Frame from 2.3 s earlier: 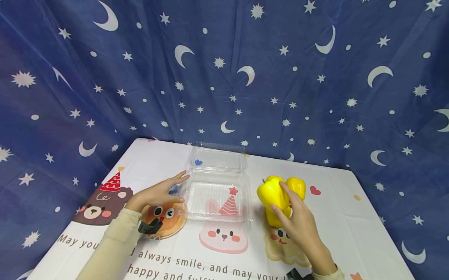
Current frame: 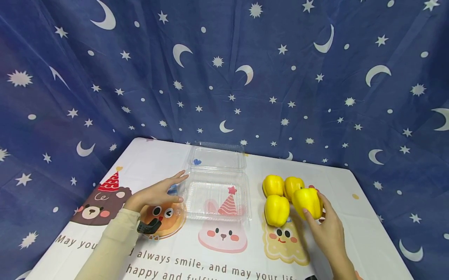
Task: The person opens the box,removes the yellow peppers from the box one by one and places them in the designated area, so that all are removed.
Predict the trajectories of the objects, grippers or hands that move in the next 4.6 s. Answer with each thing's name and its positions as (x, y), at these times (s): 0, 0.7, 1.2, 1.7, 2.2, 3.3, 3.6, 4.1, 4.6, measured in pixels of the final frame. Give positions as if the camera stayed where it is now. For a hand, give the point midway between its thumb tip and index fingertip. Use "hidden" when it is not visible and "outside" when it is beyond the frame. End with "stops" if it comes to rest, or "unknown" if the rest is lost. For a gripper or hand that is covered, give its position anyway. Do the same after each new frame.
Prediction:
yellow bell pepper: (307, 204) (305, 213) (302, 215) (302, 215) (302, 217) (298, 220) stops
right hand: (310, 200) (309, 211) (306, 213) (305, 212) (306, 211) (303, 200) (302, 199) (303, 196) (297, 190)

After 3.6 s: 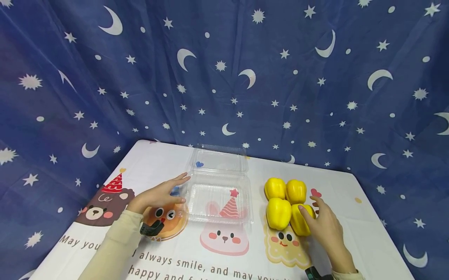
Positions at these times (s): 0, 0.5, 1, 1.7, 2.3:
left hand: (187, 188) (187, 184) (184, 177) unknown
right hand: (304, 202) (305, 199) (299, 193) (289, 186) (277, 182)

